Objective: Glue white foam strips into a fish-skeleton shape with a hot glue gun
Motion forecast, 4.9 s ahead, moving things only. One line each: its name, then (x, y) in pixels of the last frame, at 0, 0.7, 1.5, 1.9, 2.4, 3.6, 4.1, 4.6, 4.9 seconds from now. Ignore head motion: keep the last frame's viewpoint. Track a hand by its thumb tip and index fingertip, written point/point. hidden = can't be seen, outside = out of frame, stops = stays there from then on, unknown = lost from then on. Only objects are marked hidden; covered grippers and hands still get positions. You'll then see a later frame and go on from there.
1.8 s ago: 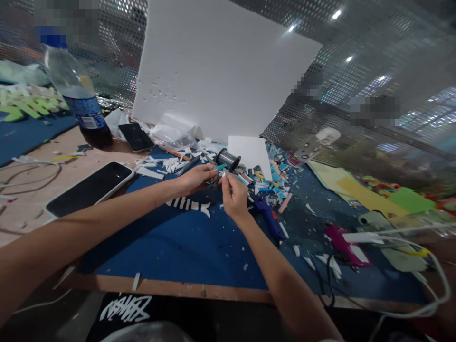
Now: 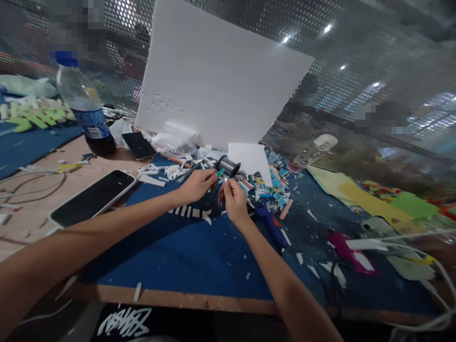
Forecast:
left hand: (220, 174)/(212, 185) (211, 170)/(209, 179) (202, 173)/(201, 173) (199, 178)/(199, 181) (197, 175)/(194, 179) (202, 182)/(196, 193) stops
right hand: (225, 180)/(223, 193) (222, 180)/(219, 191) (233, 175)/(225, 184) (233, 175)/(226, 184) (232, 176)/(224, 185) (220, 191)/(212, 196) (214, 195)/(210, 200) stops

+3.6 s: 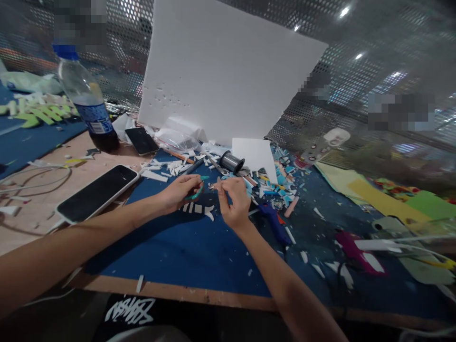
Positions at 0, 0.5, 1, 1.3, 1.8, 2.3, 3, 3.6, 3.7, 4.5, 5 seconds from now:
right hand: (223, 188)/(214, 192) (216, 192)/(212, 196) (216, 191)/(212, 197) (214, 191)/(211, 196) (213, 186)/(210, 195) (215, 180)/(215, 191) (217, 185)/(214, 199) (216, 184)/(213, 199) (216, 184)/(214, 199) (214, 186)/(212, 200) (210, 187)/(212, 202)

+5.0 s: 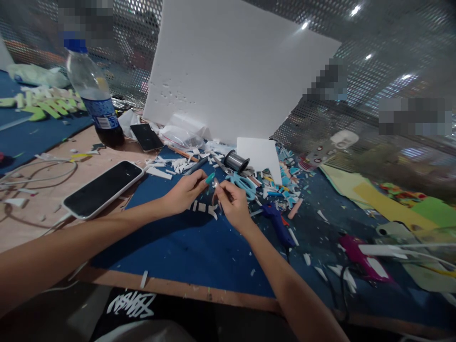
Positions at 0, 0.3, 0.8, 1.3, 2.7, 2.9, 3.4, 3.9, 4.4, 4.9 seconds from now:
left hand: (210, 179)/(203, 187) (203, 176)/(196, 186) (203, 176)/(194, 186) (192, 161)/(188, 172) (201, 173)/(197, 177) (180, 171)/(177, 165) (179, 170)/(181, 160) (169, 155)/(173, 155) (166, 155)/(170, 154) (176, 159)/(176, 157)
right hand: (216, 186)/(217, 201) (217, 181)/(214, 195) (212, 186)/(212, 200) (220, 178)/(224, 192) (217, 180)/(217, 190) (220, 178)/(219, 188) (221, 178)/(220, 188) (222, 176)/(222, 187) stops

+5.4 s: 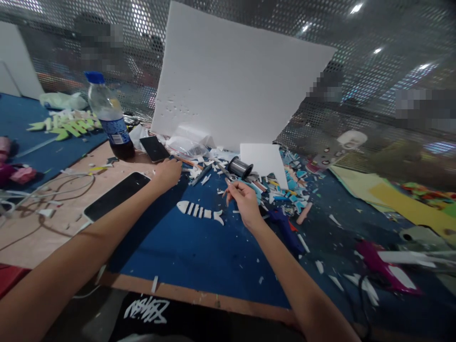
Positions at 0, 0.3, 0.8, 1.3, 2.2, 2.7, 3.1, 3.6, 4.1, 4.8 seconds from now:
left hand: (180, 168)/(178, 169) (181, 165)/(179, 168) (204, 192)/(200, 200) (203, 198)/(199, 205) (201, 185)/(199, 198) (201, 186)/(199, 199) (204, 187)/(201, 198) (204, 188)/(201, 199) (207, 193)/(200, 202) (214, 188)/(205, 197)
right hand: (227, 182)/(228, 193) (227, 183)/(227, 194) (228, 182)/(228, 193) (227, 183)/(227, 194) (219, 194)/(217, 203) (218, 194)/(218, 205) (216, 194)/(217, 207) (216, 194)/(218, 207) (215, 194)/(217, 207) (231, 186)/(217, 199)

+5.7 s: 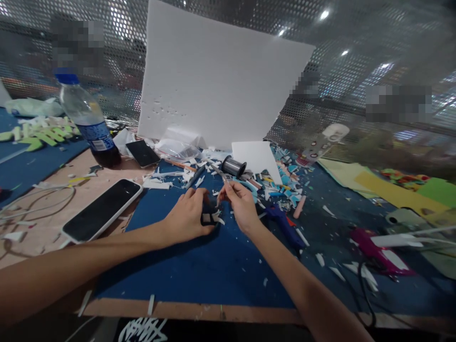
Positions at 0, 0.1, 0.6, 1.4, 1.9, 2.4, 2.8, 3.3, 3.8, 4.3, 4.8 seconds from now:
left hand: (212, 224)/(210, 199) (211, 225)/(210, 202) (211, 224)/(209, 203) (212, 224)/(209, 203) (182, 189)/(184, 186) unknown
right hand: (224, 182)/(223, 193) (224, 182)/(223, 193) (231, 179)/(229, 189) (244, 174)/(239, 185) (240, 175)/(236, 186) (238, 175)/(234, 187) (237, 175)/(233, 188) (233, 179)/(229, 191) stops

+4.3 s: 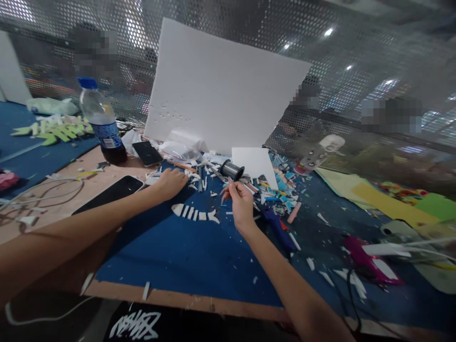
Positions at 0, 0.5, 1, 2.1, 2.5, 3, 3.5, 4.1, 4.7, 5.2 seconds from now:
white foam fish skeleton: (195, 214) (195, 214) (195, 214) (195, 214) (195, 214) (195, 214) (201, 200) (203, 200) (200, 198) (200, 198)
left hand: (181, 182)/(184, 182) (181, 181)/(181, 184) (179, 174)/(182, 172) (175, 179)/(177, 183) (175, 168)/(169, 169) (182, 233)/(185, 239) (192, 211)/(194, 217) (199, 207)/(199, 211) (203, 219)/(201, 222) (195, 190)/(192, 204)
right hand: (230, 180)/(225, 193) (228, 180)/(223, 193) (227, 181)/(223, 193) (225, 181)/(223, 194) (217, 186)/(222, 200) (212, 201)/(223, 213) (219, 187)/(225, 200) (222, 186)/(228, 201) (245, 174)/(239, 184) (225, 185)/(224, 201)

